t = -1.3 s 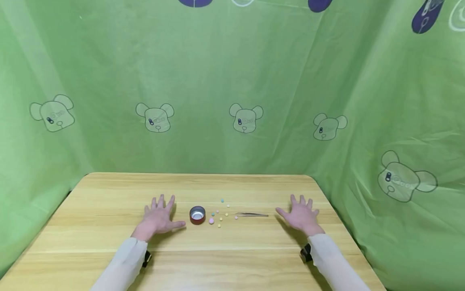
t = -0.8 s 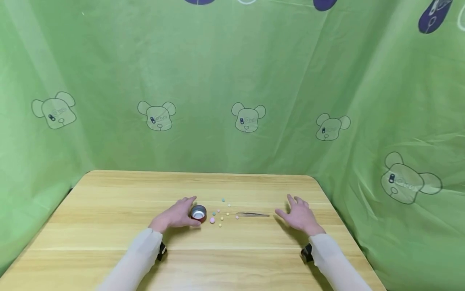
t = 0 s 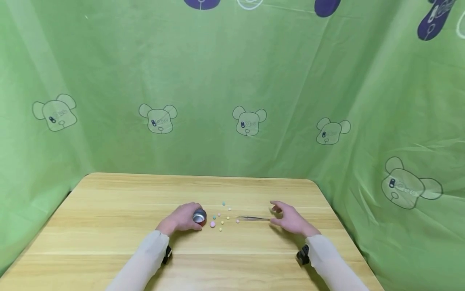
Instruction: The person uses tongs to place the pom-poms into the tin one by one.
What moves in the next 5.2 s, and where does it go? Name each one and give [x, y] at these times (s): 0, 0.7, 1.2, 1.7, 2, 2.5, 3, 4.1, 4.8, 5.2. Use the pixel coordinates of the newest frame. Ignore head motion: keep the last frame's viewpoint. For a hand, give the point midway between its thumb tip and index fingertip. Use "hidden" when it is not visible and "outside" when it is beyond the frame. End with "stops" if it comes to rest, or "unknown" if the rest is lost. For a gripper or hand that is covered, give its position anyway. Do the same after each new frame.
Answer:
right hand: [280, 209] [262, 214] [260, 216] [260, 217] [262, 215] [265, 214] [265, 218] [258, 220] [258, 219] [257, 216]

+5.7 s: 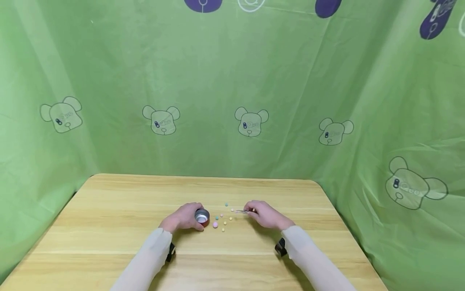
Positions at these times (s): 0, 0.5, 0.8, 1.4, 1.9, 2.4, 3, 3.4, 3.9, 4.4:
metal tweezer tongs: [248, 212] [242, 208] [236, 208] [227, 210] [221, 210] [218, 212] [215, 214] [215, 214] [217, 212] [228, 208]
small pink pom-pom: [235, 212] [230, 210] [224, 208] [216, 211] [210, 212] [206, 214] [204, 217] hidden hidden hidden
right hand: [257, 212] [249, 209] [244, 208] [236, 209] [231, 210] [228, 212] [226, 213] [225, 214] [228, 212] [238, 208]

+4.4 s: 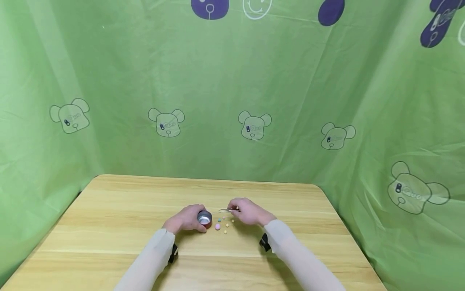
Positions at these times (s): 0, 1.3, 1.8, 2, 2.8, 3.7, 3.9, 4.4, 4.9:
metal tweezer tongs: [230, 210] [252, 211] [246, 216] [245, 217] [245, 218] [245, 220] [246, 220] [246, 217] [245, 214]
right hand: [241, 210] [262, 212] [257, 217] [255, 217] [254, 219] [255, 220] [255, 220] [255, 217] [254, 214]

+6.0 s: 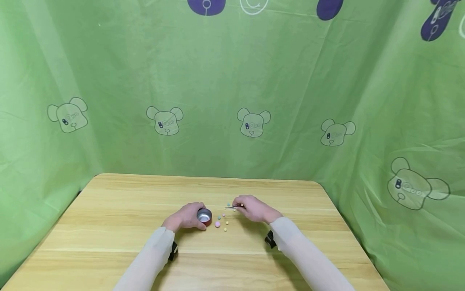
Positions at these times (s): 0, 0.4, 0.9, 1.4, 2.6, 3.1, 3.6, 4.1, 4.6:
metal tweezer tongs: [236, 207] [231, 207] [226, 209] [220, 210] [219, 213] [219, 213] [225, 210] [235, 214] [239, 218]
small yellow pom-pom: [225, 209] [219, 209] [214, 210] [209, 213] [207, 217] hidden hidden hidden hidden
right hand: [246, 207] [241, 207] [235, 209] [231, 210] [229, 213] [229, 213] [236, 210] [245, 214] [249, 219]

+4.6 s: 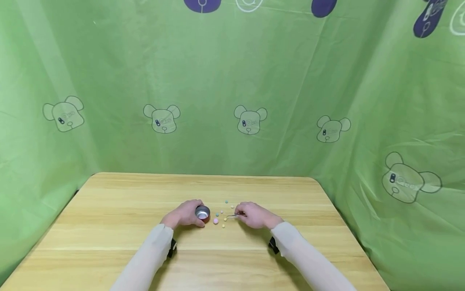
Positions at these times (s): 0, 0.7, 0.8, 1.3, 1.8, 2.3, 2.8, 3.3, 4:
metal tweezer tongs: [237, 215] [237, 217] [236, 216] [236, 216] [235, 216] [235, 213] [235, 212] [232, 207] [224, 205]
small yellow pom-pom: [225, 219] [225, 219] [225, 219] [224, 219] [223, 218] [223, 216] [223, 214] [220, 209] [212, 208]
right hand: [247, 216] [247, 216] [247, 216] [246, 215] [245, 215] [246, 213] [246, 211] [243, 207] [234, 205]

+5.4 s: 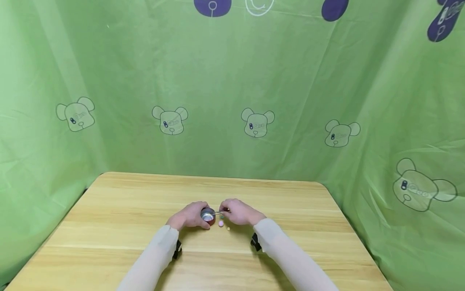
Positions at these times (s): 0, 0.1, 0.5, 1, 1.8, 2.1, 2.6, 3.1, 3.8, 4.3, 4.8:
metal tweezer tongs: [222, 212] [222, 212] [221, 213] [224, 212] [228, 211] [230, 211] [238, 217] [240, 224] stops
right hand: [232, 211] [232, 212] [232, 213] [235, 212] [238, 211] [241, 211] [248, 217] [251, 224] stops

